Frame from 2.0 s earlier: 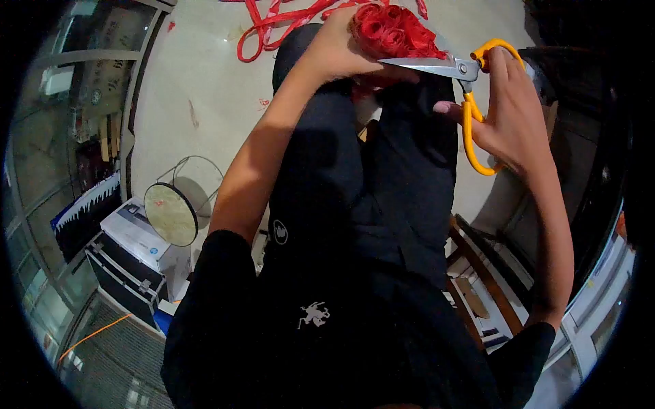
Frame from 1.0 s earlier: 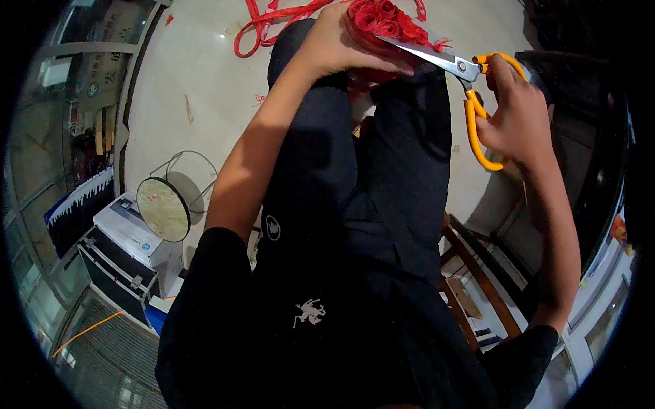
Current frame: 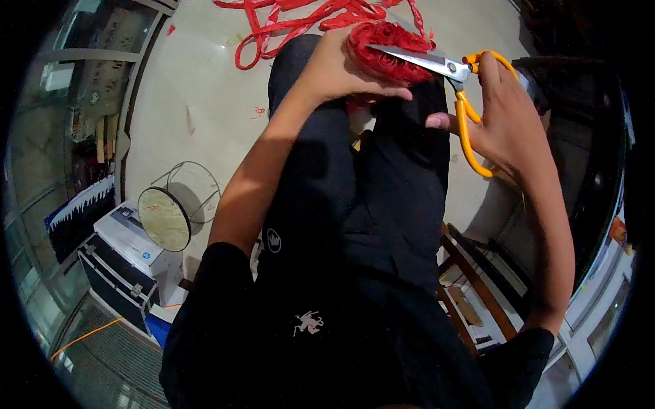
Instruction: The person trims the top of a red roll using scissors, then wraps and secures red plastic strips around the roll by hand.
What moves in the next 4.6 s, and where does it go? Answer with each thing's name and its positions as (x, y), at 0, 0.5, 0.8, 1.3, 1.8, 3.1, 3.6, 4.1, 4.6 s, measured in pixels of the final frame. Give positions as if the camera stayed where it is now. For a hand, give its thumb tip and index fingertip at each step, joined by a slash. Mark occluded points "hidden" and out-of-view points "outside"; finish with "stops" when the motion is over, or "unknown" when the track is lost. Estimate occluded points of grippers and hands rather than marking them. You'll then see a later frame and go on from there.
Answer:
yellow-handled scissors: (456, 71) (463, 92) (463, 93) (460, 90) (454, 82) (475, 110) (501, 126) (437, 113) (461, 123)
long red roll: (389, 57) (389, 72) (387, 73) (389, 74) (390, 73) (383, 60) (387, 55) (379, 64) (408, 92)
left hand: (401, 103)/(391, 41) (404, 113)/(395, 53) (400, 113)/(390, 52) (401, 115)/(397, 54) (402, 117)/(398, 50) (401, 92)/(378, 24) (412, 70)/(384, 28) (379, 113)/(383, 37) (405, 137)/(404, 32)
right hand: (432, 127)/(478, 66) (450, 128)/(485, 85) (459, 126)/(487, 93) (455, 120)/(484, 93) (442, 128)/(476, 83) (439, 137)/(465, 107) (475, 135)/(491, 132) (394, 164)/(455, 118) (421, 169)/(469, 128)

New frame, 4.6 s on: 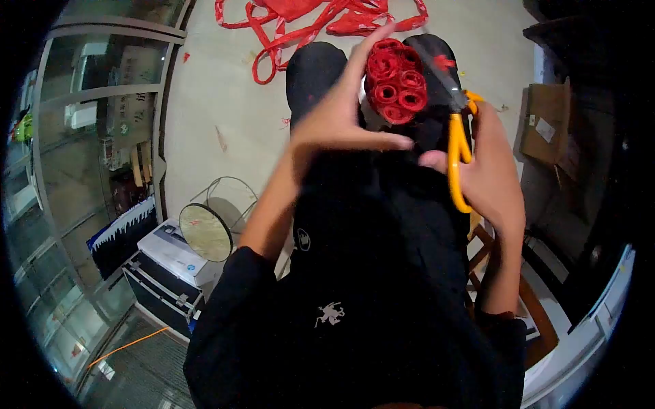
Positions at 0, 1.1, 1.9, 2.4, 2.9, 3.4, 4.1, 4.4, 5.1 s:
yellow-handled scissors: (458, 103) (475, 86) (476, 83) (479, 84) (510, 102) (499, 99) (460, 164) (507, 121) (465, 90)
long red roll: (395, 83) (419, 48) (421, 39) (406, 36) (396, 41) (376, 41) (376, 41) (376, 41) (356, 31)
left hand: (402, 128)/(377, 25) (421, 80)/(419, 31) (436, 60)/(408, 10) (434, 59)/(398, 14) (429, 63)/(424, 8) outside (411, 112)/(412, 92) (207, 63)/(189, 49) (361, 8)/outside
right hand: (422, 158)/(471, 107) (452, 133)/(513, 82) (454, 122)/(506, 95) (455, 108)/(491, 105) (505, 104)/(479, 117) (507, 106)/(470, 117) (531, 178)/(432, 210) (549, 152)/(470, 147) (454, 112)/(442, 117)

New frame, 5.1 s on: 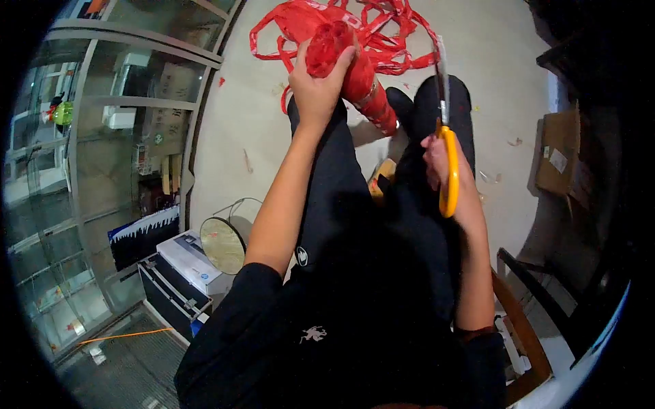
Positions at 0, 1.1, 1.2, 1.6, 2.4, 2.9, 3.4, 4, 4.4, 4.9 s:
yellow-handled scissors: (444, 121) (425, 112) (439, 110) (501, 106) (449, 89) (428, 80) (409, 66) (449, 62) (479, 73) (425, 125)
long red roll: (353, 74) (276, 66) (258, 67) (333, 71) (368, 88) (359, 96) (371, 98) (355, 99) (339, 114) (329, 118)
left hand: (354, 54)/(331, 40) (248, 63)/(247, 58) (189, 81)/(199, 67) (184, 120)/(211, 78) (336, 100)/(325, 78) (359, 126)/(348, 53) (387, 128)/(362, 72) (382, 130)/(353, 60) (352, 93)/(351, 80) (330, 86)/(327, 79)
right hand: (430, 141)/(427, 148) (412, 110)/(411, 123) (424, 104)/(416, 118) (484, 96)/(483, 85) (379, 131)/(418, 94) (370, 128)/(405, 88) (380, 95)/(409, 83) (391, 80)/(420, 76) (425, 78)/(434, 86) (406, 165)/(448, 121)

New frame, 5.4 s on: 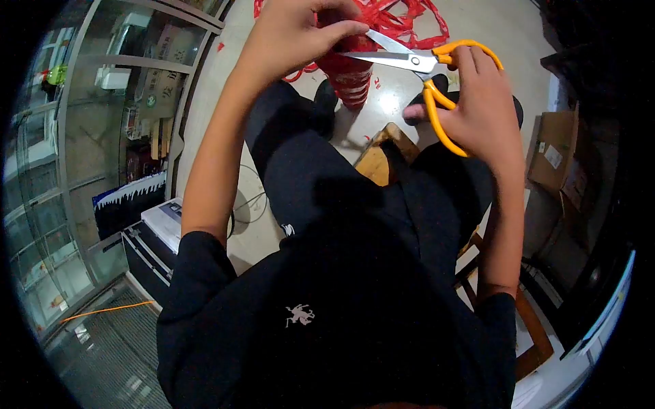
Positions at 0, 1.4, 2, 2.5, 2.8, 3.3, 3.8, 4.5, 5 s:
yellow-handled scissors: (422, 63) (407, 54) (402, 60) (444, 71) (425, 70) (419, 61) (394, 55) (473, 84) (453, 74)
left hand: (359, 29)/(351, 19) (363, 40)/(362, 29) (342, 34)/(338, 25) (338, 33)/(332, 32) (333, 32)/(327, 28) (344, 29)/(338, 24) (348, 27)/(343, 23) (314, 11)/(316, 11) outside/(340, 1)
right hand: (415, 108)/(455, 58) (408, 97)/(440, 45) (416, 119)/(439, 50) (441, 123)/(472, 74) (433, 112)/(461, 66) (427, 102)/(452, 56) (401, 95)/(418, 39) (460, 137)/(483, 83) (445, 125)/(474, 65)

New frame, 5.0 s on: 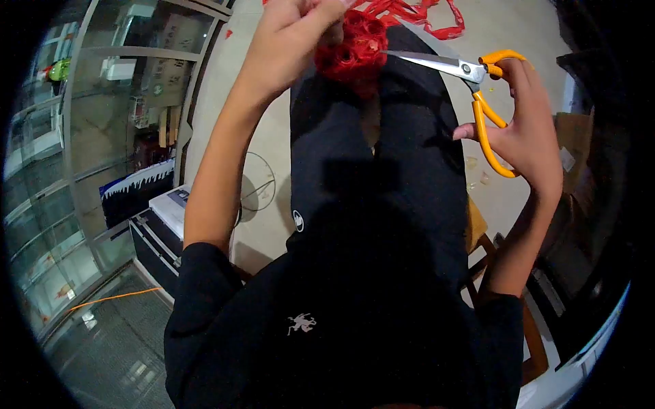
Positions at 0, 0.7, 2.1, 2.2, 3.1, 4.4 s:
yellow-handled scissors: (472, 73) (418, 61) (458, 75) (454, 71) (388, 58) (334, 52)
left hand: outside outside (285, 22)/(234, 25) (281, 61)/(238, 39) (281, 48)/(230, 51) (177, 52)/(163, 53)
right hand: (460, 128)/(494, 65) (433, 110)/(457, 59) (445, 137)/(480, 63) (444, 134)/(480, 61) (405, 103)/(442, 60) (373, 32)/(335, 102)

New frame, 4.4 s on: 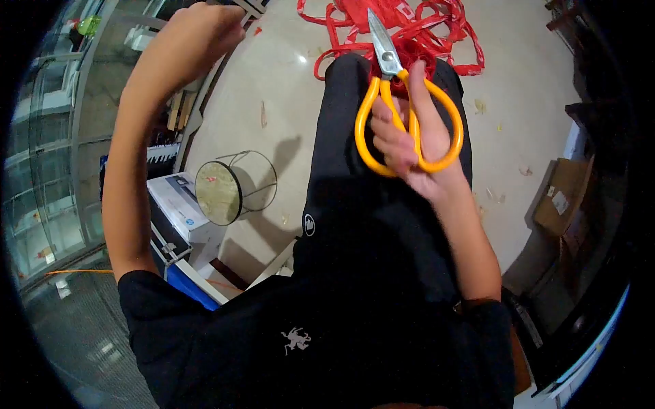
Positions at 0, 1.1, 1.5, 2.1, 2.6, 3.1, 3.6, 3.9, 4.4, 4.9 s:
yellow-handled scissors: (393, 74) (506, 125) (513, 118) (524, 141) (505, 147) (495, 149) (488, 142) (490, 142) (490, 143) (484, 135)
long red roll: (409, 61) (409, 61) (409, 61) (409, 61) (396, 71) (408, 70) (409, 75) (417, 85) (416, 73) (416, 73)
left hand: (235, 33)/(220, 30) (77, 123)/(78, 128) (201, 79)/(207, 79) (263, 120)/(261, 122) (407, 97)/(407, 46) (397, 75)/(407, 66) (419, 63)/(426, 49) (424, 75)/(425, 64) (409, 12)/(405, 13) (408, 60)/(408, 54)
right hand: (428, 65)/(387, 118) (524, 150)/(473, 155) (539, 151)/(481, 151) (546, 172)/(497, 164) (516, 185)/(479, 157) (468, 167)/(479, 155) (459, 165)/(478, 154) (458, 168)/(484, 153) (458, 167)/(484, 154) (456, 168)/(496, 140)

